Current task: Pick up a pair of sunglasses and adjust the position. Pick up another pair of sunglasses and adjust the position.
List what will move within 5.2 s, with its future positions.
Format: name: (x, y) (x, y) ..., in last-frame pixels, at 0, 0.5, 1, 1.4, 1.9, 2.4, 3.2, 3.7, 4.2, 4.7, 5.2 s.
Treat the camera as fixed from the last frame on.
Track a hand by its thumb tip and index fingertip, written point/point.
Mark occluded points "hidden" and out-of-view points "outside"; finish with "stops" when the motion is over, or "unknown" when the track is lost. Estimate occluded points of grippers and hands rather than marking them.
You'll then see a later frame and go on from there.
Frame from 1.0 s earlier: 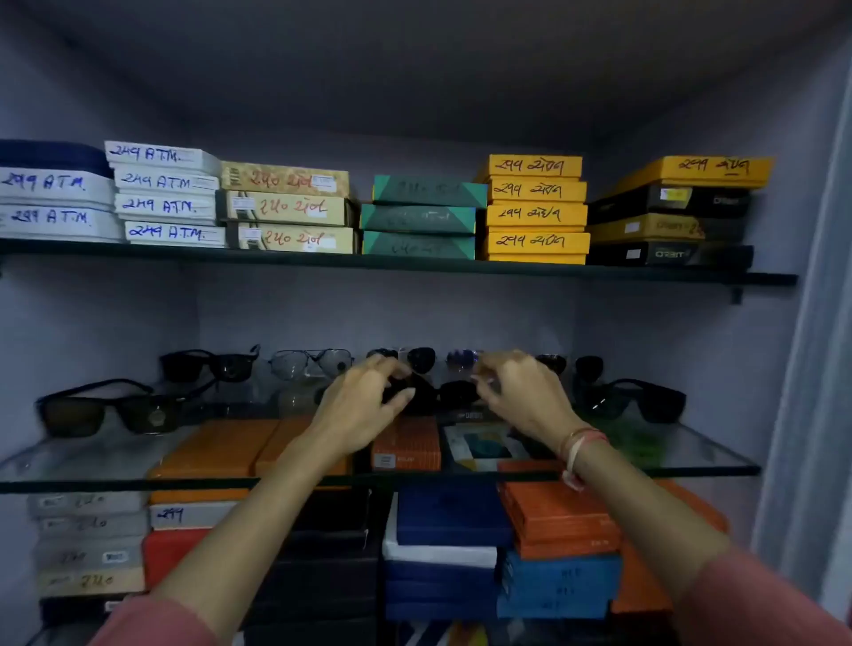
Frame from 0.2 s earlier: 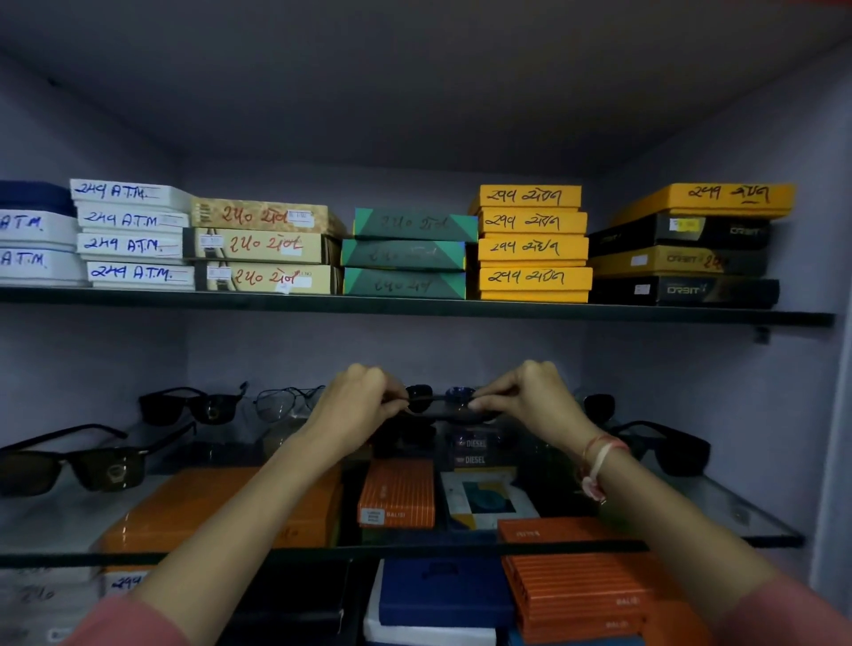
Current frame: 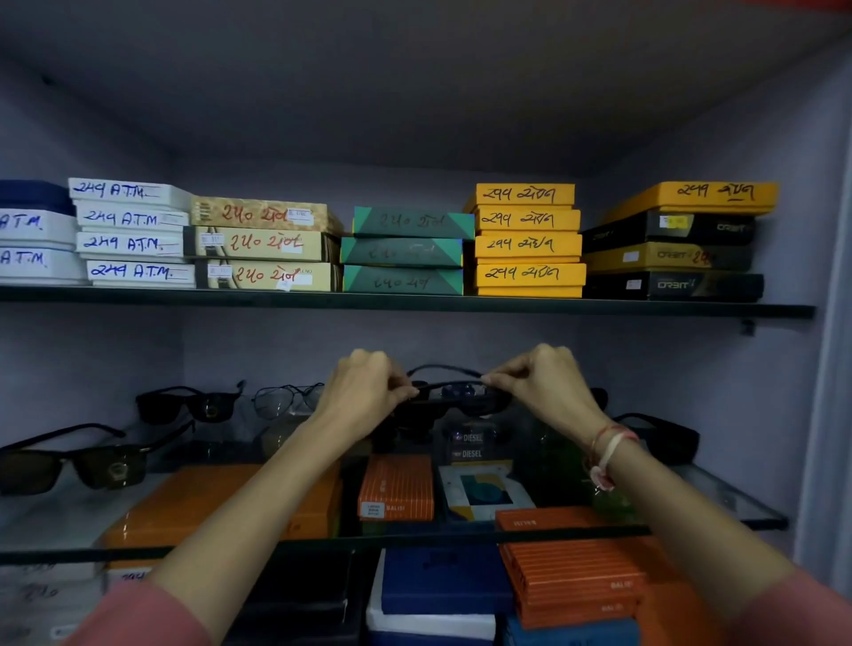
black sunglasses: (450, 398) (511, 426) (518, 442) stops
brown-tinted sunglasses: hidden (347, 429) (347, 429) (347, 429) (347, 429) (305, 430) (363, 395) (396, 395) (410, 426) (418, 442) (419, 442)
left hand: (415, 384)/(407, 381) (467, 399)/(455, 408) (474, 418)/(465, 417) (480, 413)/(461, 421) (360, 417)/(331, 408) (305, 423)/(292, 412) (355, 388)/(347, 391) (372, 383)/(353, 392) (365, 408)/(355, 413) (373, 420)/(348, 419) (291, 443)/(277, 425)
right hand: (484, 377)/(489, 375) (553, 397)/(579, 402) (552, 417)/(578, 404) (547, 415)/(575, 410) (427, 394)/(427, 393) (389, 414)/(407, 398) (393, 369)/(392, 363) (424, 369)/(433, 358) (437, 401)/(466, 396) (439, 420)/(463, 414) (363, 400)/(368, 395)

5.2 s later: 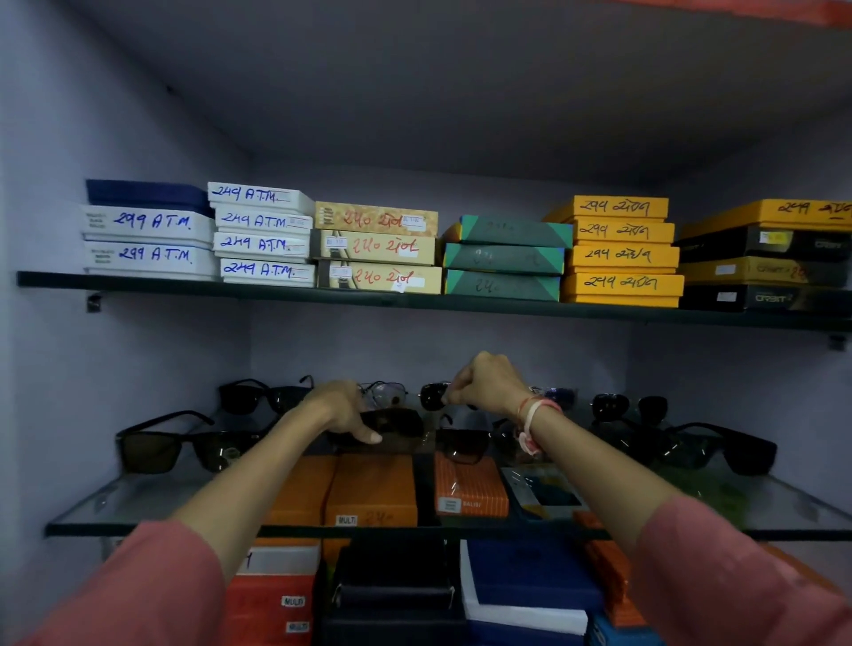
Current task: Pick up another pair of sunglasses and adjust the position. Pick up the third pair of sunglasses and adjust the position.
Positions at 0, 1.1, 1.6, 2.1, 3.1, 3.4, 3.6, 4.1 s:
large dark-lens sunglasses: (373, 426) (356, 383) (356, 428) (358, 444) stops
left hand: (379, 439)/(360, 421) (340, 374)/(320, 369) (320, 398)/(304, 405) (318, 425)/(285, 407) (450, 416)/(445, 406) (523, 422)/(514, 408) (543, 428)/(535, 417) (536, 434)/(526, 419)
right hand: (447, 400)/(449, 396) (397, 362)/(406, 359) (411, 395)/(424, 393) (413, 418)/(421, 418) (560, 421)/(556, 413) (666, 422)/(657, 412) (697, 451)/(682, 428) (712, 454)/(678, 428)

